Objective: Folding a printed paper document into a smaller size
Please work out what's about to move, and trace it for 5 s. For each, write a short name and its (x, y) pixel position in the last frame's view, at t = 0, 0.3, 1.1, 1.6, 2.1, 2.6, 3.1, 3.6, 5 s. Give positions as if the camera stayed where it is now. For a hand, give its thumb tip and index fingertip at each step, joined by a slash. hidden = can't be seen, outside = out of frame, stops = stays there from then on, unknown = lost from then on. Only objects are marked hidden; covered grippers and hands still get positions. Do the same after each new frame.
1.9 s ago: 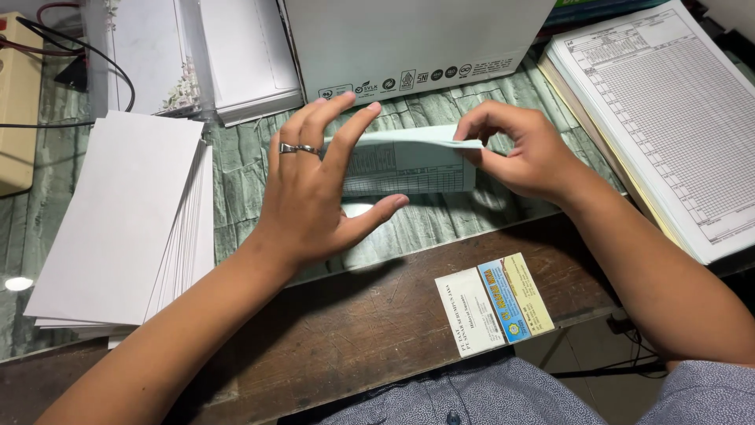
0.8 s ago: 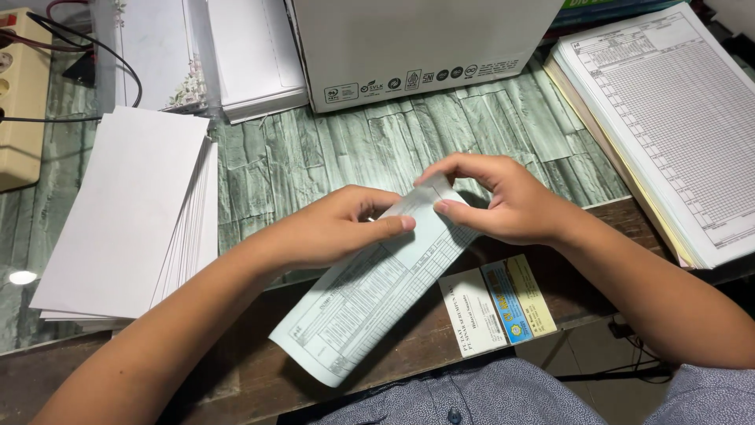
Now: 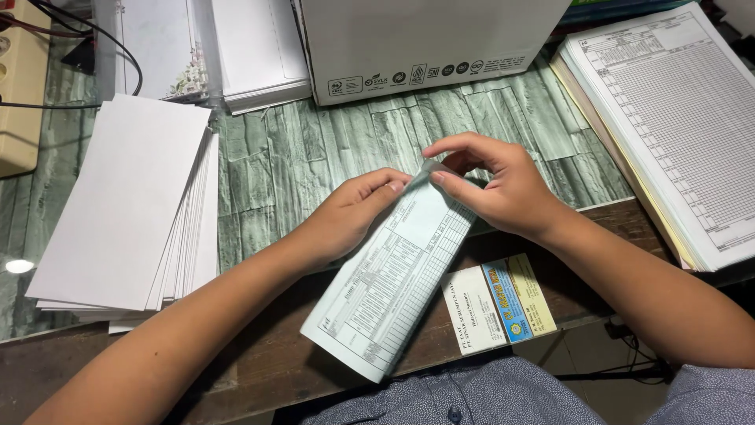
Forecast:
pale green printed paper form: (393, 269) (409, 284) (400, 258) (379, 272) (388, 285) (385, 284) (372, 295) (386, 308) (397, 295)
left hand: (400, 182)/(423, 188) (409, 199)/(422, 214) (403, 189)/(409, 183) (401, 190)/(417, 194) (412, 195)/(427, 196) (403, 185)/(418, 187) (409, 195)/(422, 196) (411, 201)/(424, 202) (416, 198)/(419, 184)
right hand: (433, 175)/(424, 148) (433, 178)/(428, 179) (440, 172)/(447, 193) (423, 190)/(414, 172) (421, 185)/(424, 184) (433, 204)/(412, 191) (436, 238)/(429, 224) (426, 225)/(425, 247) (419, 186)/(425, 189)

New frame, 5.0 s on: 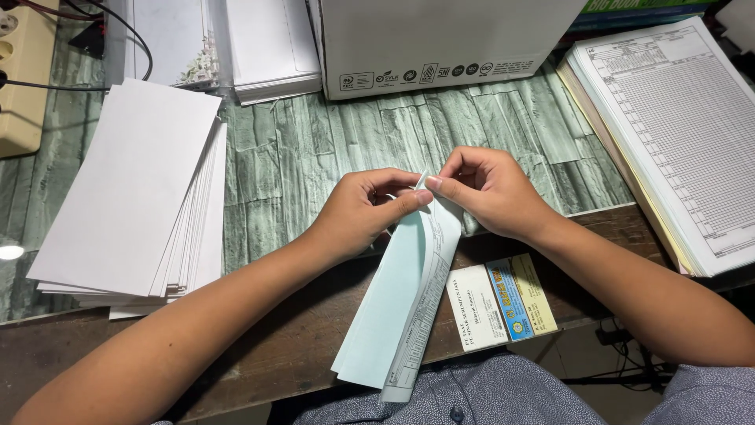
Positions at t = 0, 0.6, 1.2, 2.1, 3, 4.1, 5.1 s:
right hand: (429, 183)/(434, 186) (431, 182)/(438, 183) (431, 183)/(437, 182) (429, 187)/(432, 181) (425, 199)/(430, 187) stops

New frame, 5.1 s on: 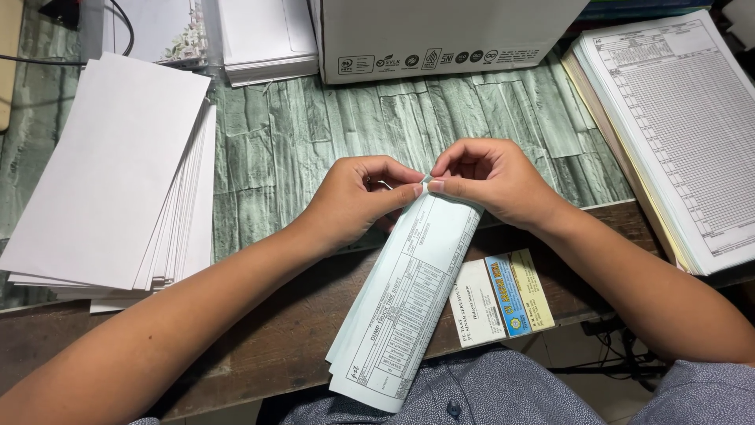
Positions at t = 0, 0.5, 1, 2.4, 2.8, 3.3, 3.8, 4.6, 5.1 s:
pale green printed paper form: (405, 296) (405, 297) (405, 298) (406, 297) (405, 298) (404, 297) (403, 299) (404, 298) (417, 253)
right hand: (431, 191)/(433, 175) (430, 190)/(432, 178) (430, 190)/(434, 180) (432, 190)/(435, 182) (431, 191)/(434, 183) (429, 187)/(431, 181) (433, 186)/(434, 179) (432, 181)/(433, 181) (458, 148)/(457, 143)

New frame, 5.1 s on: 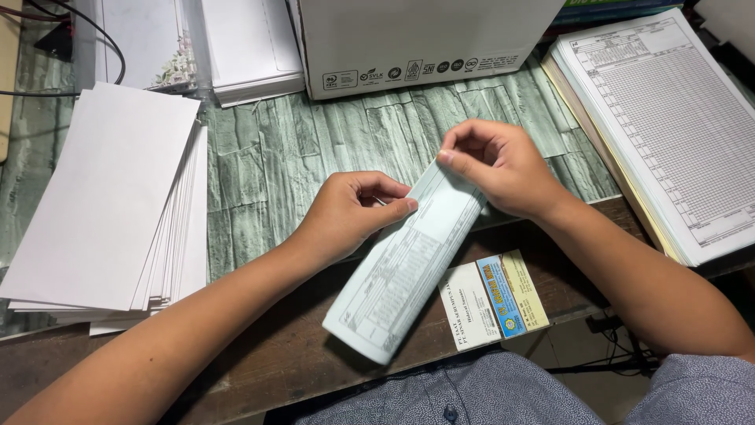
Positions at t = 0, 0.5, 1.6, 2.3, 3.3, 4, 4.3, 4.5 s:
pale green printed paper form: (407, 260) (468, 146) (473, 137) (475, 138) (468, 134) (469, 132) (464, 128) (460, 125)
left hand: (410, 207)/(411, 193) (391, 180)/(393, 148) (392, 183)/(390, 145) (392, 179)/(392, 146) (381, 163)/(386, 155) (381, 161)/(384, 155) (372, 150)/(379, 141) (365, 137)/(374, 130)
right hand: (441, 155)/(440, 151) (544, 60)/(548, 65) (555, 50)/(557, 58) (553, 51)/(552, 57) (552, 50)/(554, 57) (553, 49)/(556, 55) (552, 50)/(552, 56) (549, 52)/(549, 57)

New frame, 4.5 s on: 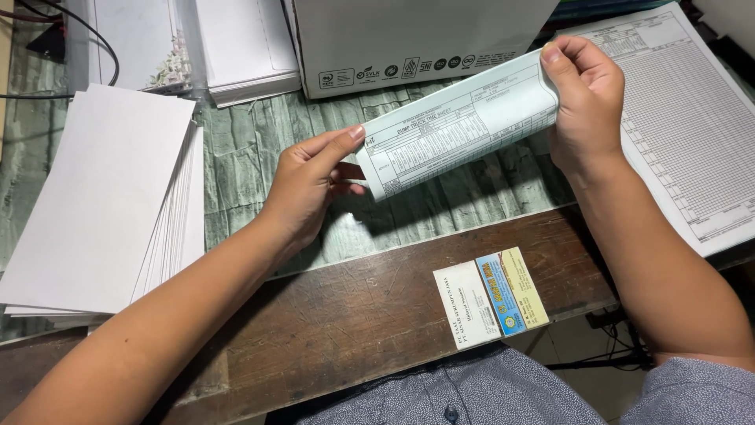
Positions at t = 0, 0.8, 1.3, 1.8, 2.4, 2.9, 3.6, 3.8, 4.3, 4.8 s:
pale green printed paper form: (458, 124) (452, 163) (446, 172) stops
left hand: (362, 138)/(371, 130) (369, 190)/(371, 191) (379, 191)/(366, 192) (389, 200)/(366, 197) (388, 203)/(364, 203) (388, 191)/(376, 198) (383, 198)/(382, 204) (390, 202)/(388, 201) (383, 201)/(385, 205) (384, 203)/(387, 204)
right hand: (547, 50)/(547, 55) (503, 91)/(506, 93) (488, 111)/(492, 114) (488, 110)/(485, 112) (489, 111)/(489, 114) (489, 111)/(488, 114) (485, 114)/(488, 110) (462, 150)/(457, 133) (441, 204)/(437, 202) (446, 216)/(443, 214)

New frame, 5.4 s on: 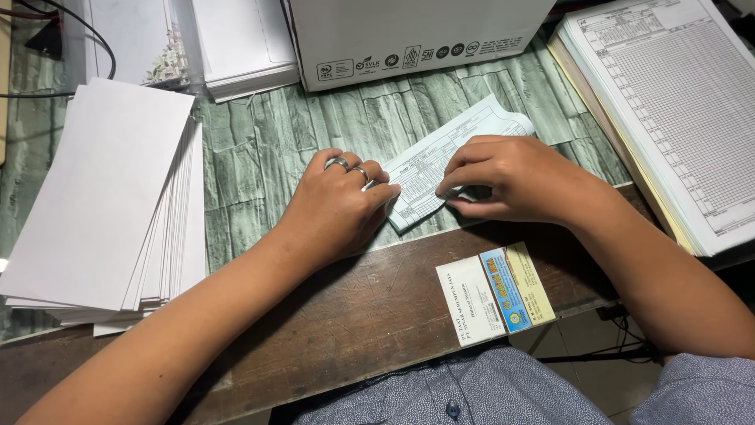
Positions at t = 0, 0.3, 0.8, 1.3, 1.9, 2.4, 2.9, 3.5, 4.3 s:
pale green printed paper form: (448, 163) (449, 163) (447, 159) (444, 158) (446, 151) (445, 153) (445, 151) (443, 152) (445, 144)
left hand: (382, 196)/(386, 197) (382, 196)/(385, 197) (382, 196)/(385, 197) (382, 196)/(387, 195) (408, 220)/(391, 193) (405, 220)/(391, 196) (415, 205)/(414, 204) (419, 210)/(408, 213) (408, 197)/(403, 203)
right hand: (450, 203)/(451, 195) (451, 203)/(445, 195) (446, 196)/(451, 193) (448, 187)/(451, 189) (443, 183)/(449, 181) (445, 183)/(448, 183) (447, 182)/(448, 182) (445, 185)/(446, 184) (434, 184)/(431, 185)

